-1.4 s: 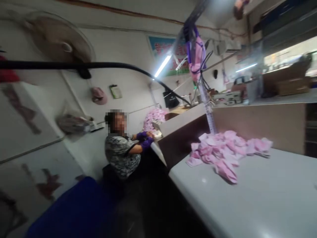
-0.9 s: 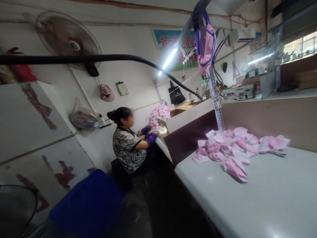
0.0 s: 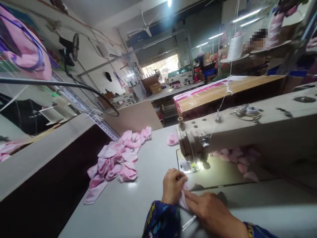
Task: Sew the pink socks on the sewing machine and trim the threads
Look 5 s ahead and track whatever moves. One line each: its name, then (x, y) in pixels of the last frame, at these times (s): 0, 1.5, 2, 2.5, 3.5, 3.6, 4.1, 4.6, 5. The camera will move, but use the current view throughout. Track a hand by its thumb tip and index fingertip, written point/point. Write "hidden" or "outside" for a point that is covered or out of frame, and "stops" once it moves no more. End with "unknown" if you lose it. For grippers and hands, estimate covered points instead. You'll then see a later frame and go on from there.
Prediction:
small pink sock piece: (184, 199) (184, 192) (184, 192) (184, 192) (184, 192) (184, 192) (184, 192) hidden hidden
pink sock: (128, 173) (128, 173) (123, 179) (173, 200) outside outside outside (185, 181) (186, 175)
metal tweezers: (189, 223) hidden hidden (205, 219) (239, 231) (234, 228) (222, 222) (211, 220) (202, 218)
left hand: (185, 178)/(187, 181) (144, 197)/(148, 192) (120, 177)/(125, 177) (163, 196)/(163, 211) outside/(206, 227) outside (204, 234)/(209, 237) (188, 184)/(193, 187) (183, 172)/(186, 180)

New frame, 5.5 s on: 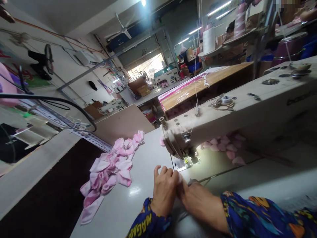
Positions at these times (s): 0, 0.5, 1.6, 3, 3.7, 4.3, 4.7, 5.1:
pink sock: (178, 177) (175, 184) (179, 183) (180, 185) (180, 184) (180, 186) stops
left hand: (173, 176)/(177, 181) (175, 183)/(181, 180) (178, 185)/(183, 181) (176, 188)/(184, 181) (176, 186)/(186, 179) (176, 186)/(186, 179) (176, 187)/(186, 180) (175, 187)/(186, 182)
right hand: (186, 196)/(179, 190) (187, 195)/(180, 190) (195, 198)/(182, 190) (192, 199)/(186, 189) (189, 167)/(195, 169) (185, 172)/(191, 171) stops

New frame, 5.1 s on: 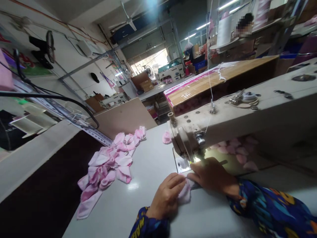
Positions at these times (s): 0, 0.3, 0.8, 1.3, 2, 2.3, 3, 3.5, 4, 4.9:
pink sock: (185, 189) (185, 189) (187, 176) (188, 177) (187, 177) (187, 170) (185, 169) stops
metal tweezers: hidden hidden hidden hidden hidden hidden (230, 178) (212, 182) (211, 199) (213, 206)
left hand: (179, 188)/(192, 184) (182, 186)/(192, 184) (191, 173)/(195, 171) (192, 170)/(197, 172) (192, 169)/(197, 169) (191, 168)/(195, 166) (201, 186)/(203, 176) (193, 203)/(194, 196) (192, 205)/(190, 200) (195, 205)/(195, 199)
right hand: (191, 171)/(196, 173) (193, 170)/(198, 173) (199, 160)/(203, 164) (197, 159)/(203, 161) (204, 154)/(209, 157) (209, 179)/(211, 175) (230, 178)/(225, 180) (214, 192)/(208, 193) (213, 197)/(212, 202) (214, 200)/(221, 211)

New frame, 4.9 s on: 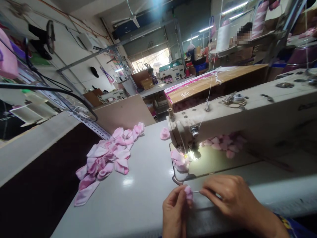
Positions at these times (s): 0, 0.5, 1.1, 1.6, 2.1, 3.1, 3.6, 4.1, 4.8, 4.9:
small pink sock piece: (189, 194) (189, 195) (193, 195) (192, 195) (192, 194) (196, 203) (196, 203) hidden hidden hidden
pink sock: (180, 161) (180, 161) (180, 161) (180, 161) (180, 161) (181, 160) (185, 159) (190, 161) (191, 156) (191, 156)
left hand: (186, 190)/(187, 187) (188, 191)/(189, 189) (196, 194)/(194, 192) (194, 192)/(194, 198) (190, 193)/(184, 186) (179, 161)/(182, 164) (183, 160)/(184, 160) (182, 157)/(186, 157) stops
right hand: (203, 187)/(208, 196) (203, 187)/(208, 195) (204, 189)/(209, 199) (203, 190)/(208, 199) (204, 189)/(206, 191) (201, 189)/(188, 171) (203, 193)/(191, 176) unknown

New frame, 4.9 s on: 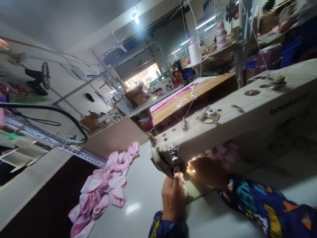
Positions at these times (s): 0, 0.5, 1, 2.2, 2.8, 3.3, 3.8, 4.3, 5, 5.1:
left hand: (177, 179)/(183, 180) (177, 180)/(184, 183) (178, 181)/(185, 182) (177, 183)/(183, 187) (176, 184)/(186, 187) (177, 187)/(186, 185) (179, 185)/(186, 184) (177, 184)/(184, 186) stops
right hand: (192, 167)/(194, 172) (192, 169)/(194, 172) (192, 167)/(196, 171) (194, 169)/(197, 173) (193, 169)/(197, 172) (195, 169)/(200, 175) (196, 169)/(201, 173) (193, 171)/(200, 175) (192, 178)/(197, 180) (191, 178)/(197, 180)

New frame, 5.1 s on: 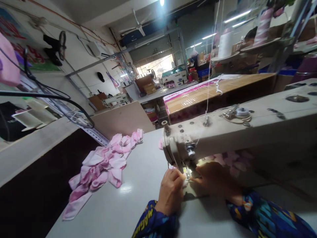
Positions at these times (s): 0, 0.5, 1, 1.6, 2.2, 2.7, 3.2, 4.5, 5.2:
pink sock: (183, 177) (182, 175) (183, 173) (183, 174) (176, 171) (177, 170) (181, 176) (180, 171) (175, 174)
left hand: (180, 176)/(186, 183) (181, 176)/(188, 183) (180, 176)/(186, 177) (183, 176)/(187, 180) (182, 178)/(189, 181) (178, 181)/(188, 181) (175, 177)/(184, 177) (182, 173)/(182, 179) (195, 198)/(198, 188)
right hand: (194, 175)/(200, 178) (192, 172)/(202, 177) (192, 173)/(195, 174) (191, 175)/(194, 176) (191, 175)/(196, 179) (191, 173)/(197, 177) (191, 172)/(196, 176) (186, 196)/(191, 190) (207, 190)/(203, 189)

